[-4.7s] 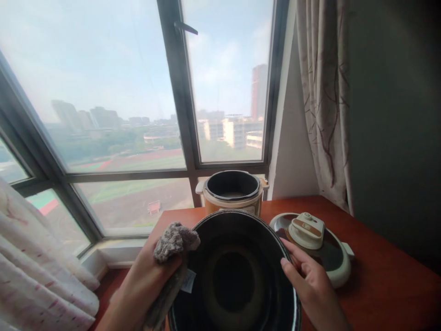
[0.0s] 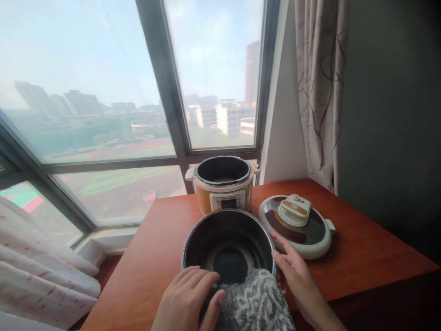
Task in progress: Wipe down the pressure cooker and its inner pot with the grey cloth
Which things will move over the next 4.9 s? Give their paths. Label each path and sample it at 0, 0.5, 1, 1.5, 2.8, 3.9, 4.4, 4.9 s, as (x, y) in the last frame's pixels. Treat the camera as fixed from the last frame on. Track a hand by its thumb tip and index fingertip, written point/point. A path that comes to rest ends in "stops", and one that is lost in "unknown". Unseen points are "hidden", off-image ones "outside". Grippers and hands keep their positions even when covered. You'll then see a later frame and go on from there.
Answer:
grey cloth: (252, 303) (223, 312) (217, 312) (248, 302) (237, 298) (238, 295) (257, 277) (252, 283)
left hand: (223, 293)/(225, 284) (198, 268)/(206, 276) (198, 268)/(208, 274) (198, 269)/(207, 279) (194, 252)/(195, 270) (198, 280)/(200, 301) (193, 271)/(200, 281) unknown
right hand: (270, 248)/(270, 235) (244, 270)/(238, 246) outside/(233, 310) outside/(252, 296) outside/(228, 301) (231, 315)/(236, 305) (256, 303)/(255, 284) (232, 297)/(238, 304)

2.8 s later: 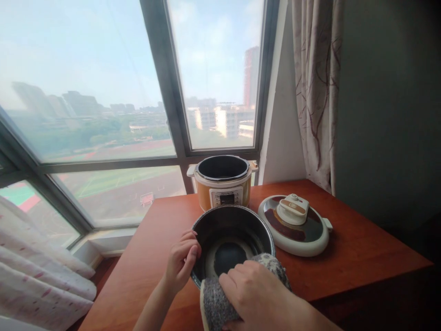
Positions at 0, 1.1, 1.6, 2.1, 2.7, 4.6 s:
grey cloth: (238, 292) (238, 290) (257, 272) (252, 277) (257, 271) (254, 273)
black inner pot: (232, 252) (225, 257) (225, 252) stops
left hand: (196, 246)/(196, 265) (200, 274)/(202, 294) (195, 265)/(201, 276) unknown
right hand: outside/(229, 295) (231, 309)/(236, 299) (256, 297)/(255, 279) (233, 292)/(238, 297) (260, 288)/(254, 278) (247, 306)/(246, 285)

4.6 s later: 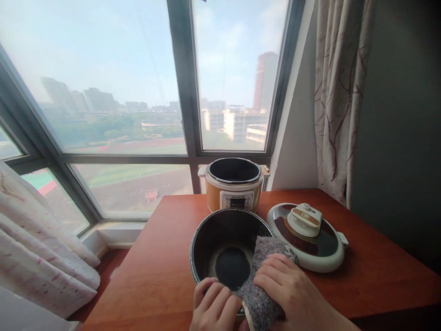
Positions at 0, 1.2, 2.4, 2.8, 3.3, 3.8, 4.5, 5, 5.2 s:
left hand: (235, 308)/(239, 315) (229, 303)/(238, 308) (243, 305)/(235, 310) (211, 267)/(201, 291) (218, 284)/(217, 304) (214, 292)/(211, 316) (204, 276)/(205, 293) (220, 294)/(233, 305) (221, 294)/(232, 306)
right hand: (257, 318)/(257, 295) (247, 317)/(254, 295) (253, 297)/(261, 304) (271, 304)/(264, 279) (255, 313)/(258, 289) (245, 310)/(248, 310) (267, 309)/(260, 289) (253, 312)/(248, 288) (263, 305)/(254, 289)

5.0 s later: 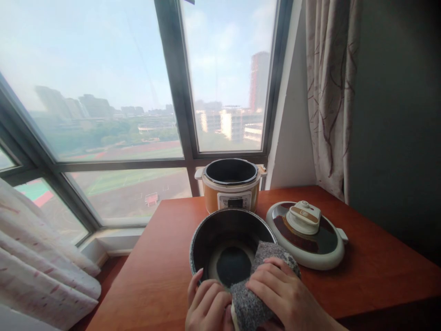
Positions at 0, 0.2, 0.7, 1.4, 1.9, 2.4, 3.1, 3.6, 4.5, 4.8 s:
grey cloth: (260, 287) (261, 286) (270, 265) (278, 258) (262, 256) (256, 258) (251, 260) (259, 265) (254, 266) (256, 268)
left hand: (219, 299)/(233, 310) (220, 299)/(232, 311) (210, 291)/(213, 309) (270, 292)/(279, 267) (287, 266)/(262, 223) unknown
right hand: (253, 316)/(247, 291) (263, 308)/(254, 292) (289, 266)/(265, 262) (292, 239)/(283, 234) (257, 223)/(254, 214) (271, 230)/(265, 225) stops

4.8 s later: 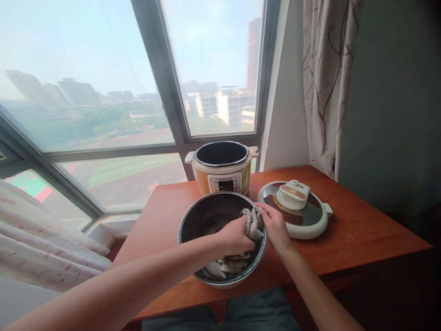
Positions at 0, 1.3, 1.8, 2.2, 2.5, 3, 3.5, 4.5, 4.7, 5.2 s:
grey cloth: (243, 241) (256, 240) (240, 262) (253, 241) (253, 240) (243, 260) (244, 252) (256, 235) (261, 241) (236, 257)
black inner pot: (223, 239) (229, 239) (234, 239) (232, 242) (231, 242) (236, 237) (236, 236) (237, 239) (239, 238) (236, 235)
left hand: (252, 250)/(256, 231) (242, 257)/(256, 250) (220, 268)/(236, 270) (259, 249)/(264, 241) (258, 241)/(261, 227) (220, 263)/(243, 270) (225, 265)/(238, 263) (264, 241)/(268, 229) (256, 257)/(269, 247) (214, 258)/(231, 268)
right hand: (256, 207)/(250, 205) (267, 229)/(275, 213) (267, 213)/(273, 203) (266, 213)/(267, 207) (266, 212)/(264, 209) (263, 204)/(263, 202) (278, 215)/(276, 208) (277, 241)/(272, 230) (277, 233)/(271, 227) (268, 213)/(263, 208)

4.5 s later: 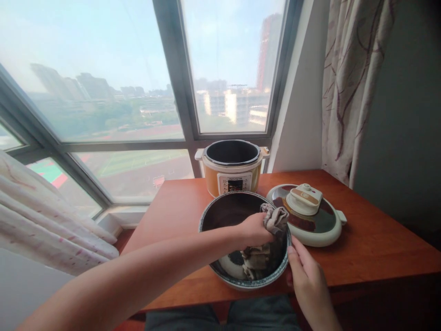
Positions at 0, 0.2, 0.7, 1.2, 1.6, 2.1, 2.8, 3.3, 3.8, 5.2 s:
grey cloth: (265, 237) (271, 244) (244, 258) (266, 247) (264, 239) (278, 264) (258, 264) (259, 264) (250, 247) (252, 255)
black inner pot: (245, 240) (247, 238) (244, 235) (247, 249) (246, 246) (247, 248) (239, 245) (236, 247) (233, 253) (242, 235)
left hand: (273, 244)/(278, 232) (265, 260)/(279, 251) (222, 257)/(238, 268) (272, 265)/(273, 252) (270, 229)/(270, 215) (261, 278)/(279, 273) (240, 273)/(253, 270) (245, 286)/(250, 272) (257, 231)/(258, 225) (232, 262)/(246, 264)
right hand: (288, 246)/(282, 234) (288, 238)/(280, 230) (279, 215)/(273, 210) (288, 221)/(283, 214) (288, 229)/(287, 216) (291, 226)/(295, 214) (269, 205)/(267, 201) (282, 239)/(279, 226) (278, 237)/(276, 223) (294, 225)/(286, 218)

